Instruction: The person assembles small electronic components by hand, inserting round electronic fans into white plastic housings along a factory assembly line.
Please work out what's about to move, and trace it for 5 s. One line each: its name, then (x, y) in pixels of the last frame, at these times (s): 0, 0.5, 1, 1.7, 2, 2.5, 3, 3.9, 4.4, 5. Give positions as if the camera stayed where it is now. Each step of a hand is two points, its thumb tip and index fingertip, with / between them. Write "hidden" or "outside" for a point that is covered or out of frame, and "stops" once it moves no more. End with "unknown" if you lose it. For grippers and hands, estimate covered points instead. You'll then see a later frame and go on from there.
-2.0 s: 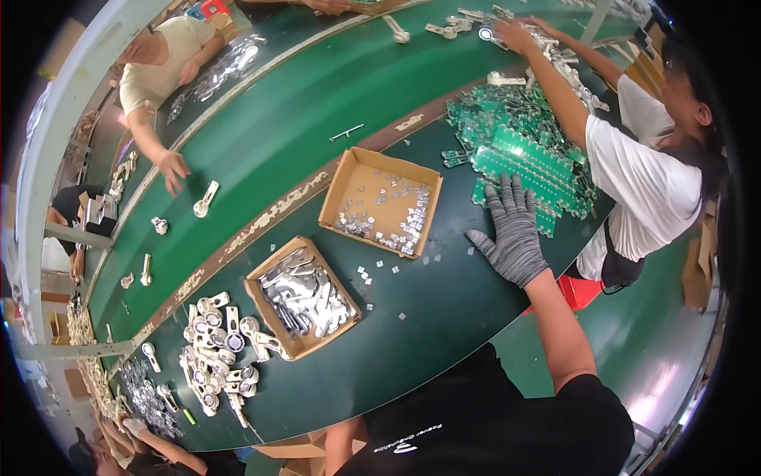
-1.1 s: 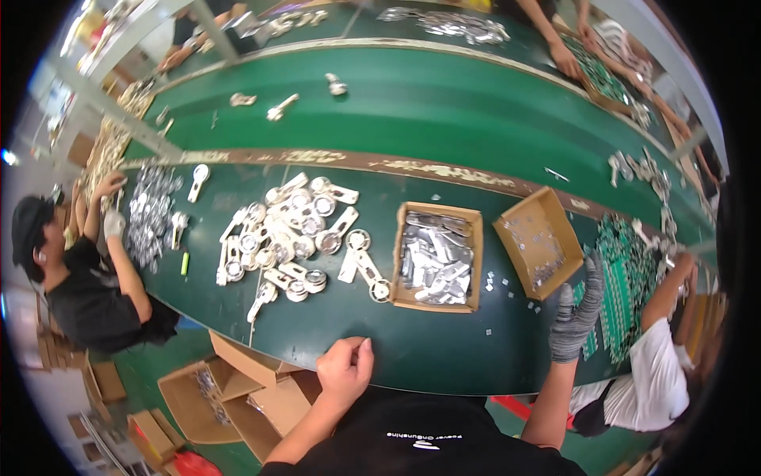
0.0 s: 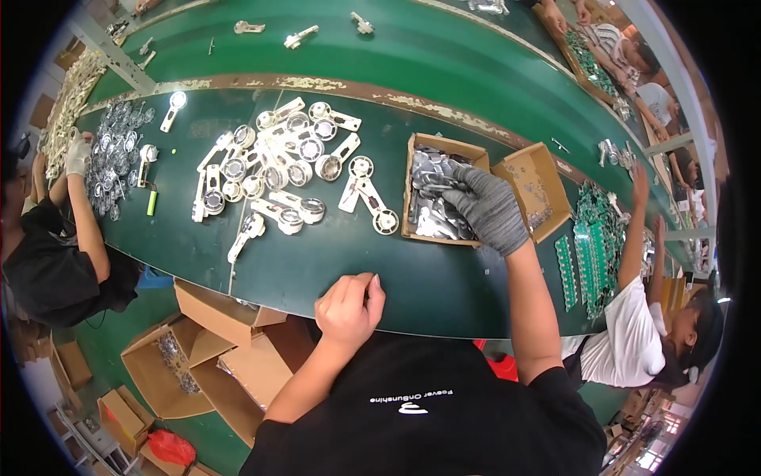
silver oblong cover plate: hidden hidden hidden hidden hidden (421, 184) (444, 182) (473, 202) (473, 215) (481, 206)
left hand: (373, 279)/(370, 279) (371, 265)/(366, 269) (388, 256)/(386, 256) (419, 205)/(429, 189) (421, 203)/(429, 185) (419, 212)/(424, 201) (417, 212)/(420, 201) (462, 208)/(460, 197) (469, 216)/(449, 163) (478, 216)/(466, 176)
right hand: (446, 195)/(451, 172) (446, 182)/(452, 164) (478, 162)/(470, 158) (454, 216)/(458, 196) (456, 222)/(456, 198) (436, 208)/(434, 191) (466, 196)/(474, 184) (474, 217)/(491, 210) (475, 227)/(489, 218) (461, 233)/(469, 227)

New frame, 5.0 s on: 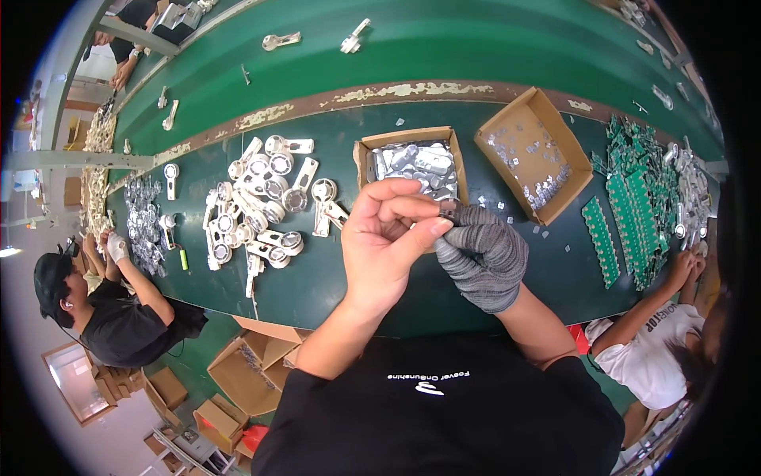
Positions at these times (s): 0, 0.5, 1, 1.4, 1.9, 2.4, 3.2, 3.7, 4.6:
white plastic fan housing: (354, 36) (354, 36) (354, 36) (395, 25) (447, 43) (424, 192) (416, 200) (394, 188) (339, 10)
silver oblong cover plate: (445, 209) (449, 218) (349, 195) (341, 191) (371, 195) (415, 214) (409, 210) hidden hidden
left hand: (438, 227)/(413, 182) (445, 234)/(438, 200) (340, 200)/(331, 192) (342, 199)/(342, 181) (344, 185)/(373, 171) (380, 196)/(423, 189) (426, 212)/(420, 211) (413, 195)/(408, 185) (357, 189)/(352, 172)
right hand: (431, 243)/(437, 236) (430, 252)/(428, 231) (430, 122)/(420, 90) (391, 50)/(384, 49) (468, 34)/(458, 27) (450, 159)/(432, 125) (420, 210)/(393, 179) (410, 211)/(384, 185) (402, 81)/(410, 67)

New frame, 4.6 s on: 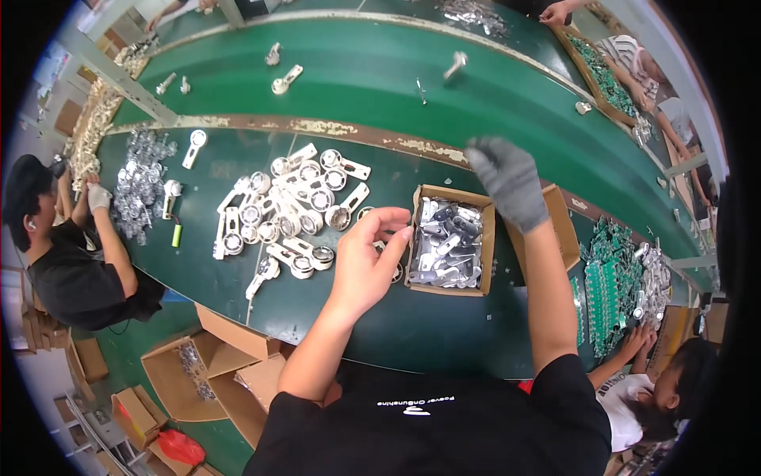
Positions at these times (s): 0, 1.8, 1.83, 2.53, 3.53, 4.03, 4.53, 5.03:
white plastic fan housing: (287, 80) (287, 80) (287, 80) (287, 80) (287, 80) (287, 80) (376, 108) (413, 142)
silver oblong cover plate: hidden (402, 203) (402, 202) (417, 212) (424, 220) (393, 210) (370, 209) (381, 206)
left hand: (409, 231)/(406, 215) (391, 207)/(391, 198) (391, 208)/(392, 197) (404, 223)/(407, 215) (417, 235)/(431, 220) (388, 212)/(398, 195) (368, 205)/(377, 190) (356, 186)/(391, 185)
right hand: (468, 155)/(475, 145) (474, 223)/(480, 211) (472, 222)/(478, 211) (465, 216)/(469, 209) (443, 268)/(427, 237) (422, 234)/(397, 200) (402, 111)/(379, 108) (463, 123)/(464, 92)

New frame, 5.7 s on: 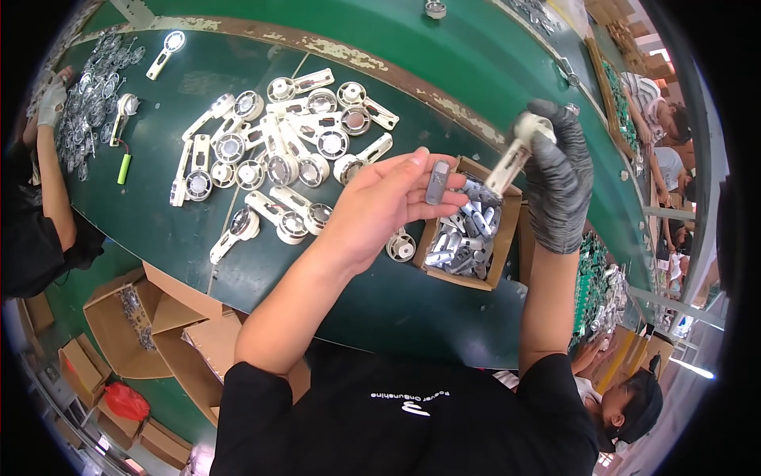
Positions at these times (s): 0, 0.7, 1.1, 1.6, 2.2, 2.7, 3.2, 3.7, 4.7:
white plastic fan housing: (518, 151) (463, 163) (502, 196) (484, 261) (490, 266) (524, 202) (479, 207) (466, 200) (541, 230)
silver oblong cover plate: (436, 183) (440, 172) (431, 165) (451, 190) (434, 189) (452, 211) (449, 217) hidden hidden
left hand: (421, 149)/(453, 164) (434, 180)/(450, 162) (426, 175)/(435, 157) (438, 202)/(452, 182) (423, 178)/(423, 166) (452, 196)/(454, 190) (446, 199)/(462, 205) (441, 216)/(446, 196) (465, 213)/(476, 198)
right hand: (532, 137)/(531, 108) (451, 196)/(446, 178) (454, 187)/(457, 182) (463, 197)/(450, 194) (465, 222)/(450, 203) (500, 182)/(491, 149) (460, 190)/(452, 159) (439, 216)/(438, 167) (511, 252)/(531, 178)

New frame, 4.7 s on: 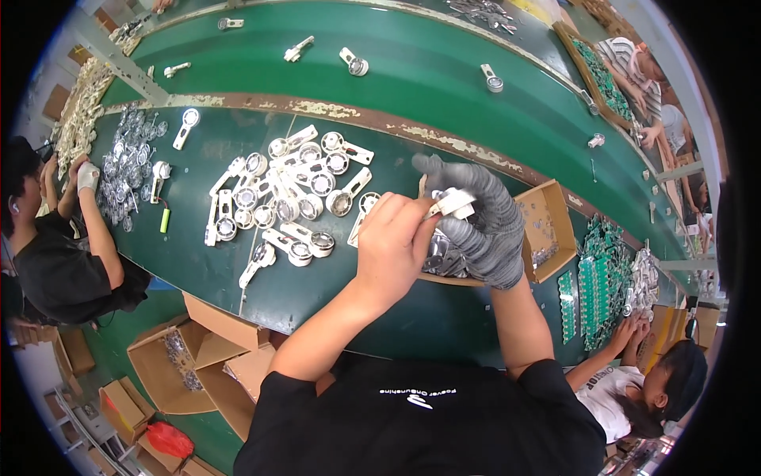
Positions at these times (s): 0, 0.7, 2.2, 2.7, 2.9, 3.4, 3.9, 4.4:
white plastic fan housing: (447, 205) (457, 237) hidden hidden hidden hidden (518, 84) (518, 84)
silver oblong cover plate: hidden hidden hidden (456, 234) (429, 250) (450, 248) (463, 272) (477, 247)
left hand: (431, 218)/(432, 202) (413, 196)/(433, 193) (469, 230)/(489, 210) (449, 242)/(452, 237) (426, 256)/(416, 256) (439, 261)/(442, 247) (458, 286)/(466, 253) (460, 270)/(481, 229)
right hand: (452, 236)/(457, 170) (606, 206)/(573, 165) (503, 217)/(501, 200) (515, 275)/(512, 265) (479, 292)/(484, 283) (490, 283)/(493, 279) (476, 278)/(469, 268) (468, 267)/(475, 248)

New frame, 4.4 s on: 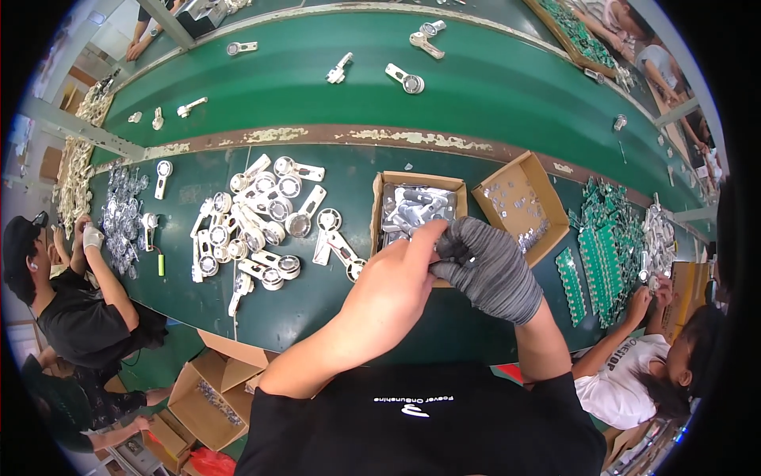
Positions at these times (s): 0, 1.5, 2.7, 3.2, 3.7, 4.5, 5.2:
white plastic fan housing: (405, 79) (444, 79) (401, 240) (401, 238) (419, 206) (448, 72) hidden
white plastic fan housing: (339, 68) (339, 68) (339, 68) (339, 68) (339, 68) (456, 92) (389, 203)
silver oblong cover plate: (440, 248) (341, 208) (412, 238) (415, 246) hidden hidden hidden
left hand: (427, 275)/(438, 228) (351, 213)/(348, 181) (395, 228)/(426, 223) (425, 249)/(430, 237) (409, 219)/(405, 202) (435, 95)/(439, 78) (373, 201)/(370, 187)
right hand: (434, 271)/(440, 248) (445, 91)/(455, 75) (415, 201)/(414, 205) (407, 215)/(407, 204) (427, 216)/(432, 178) (472, 309)/(479, 297) (469, 303)/(471, 295)

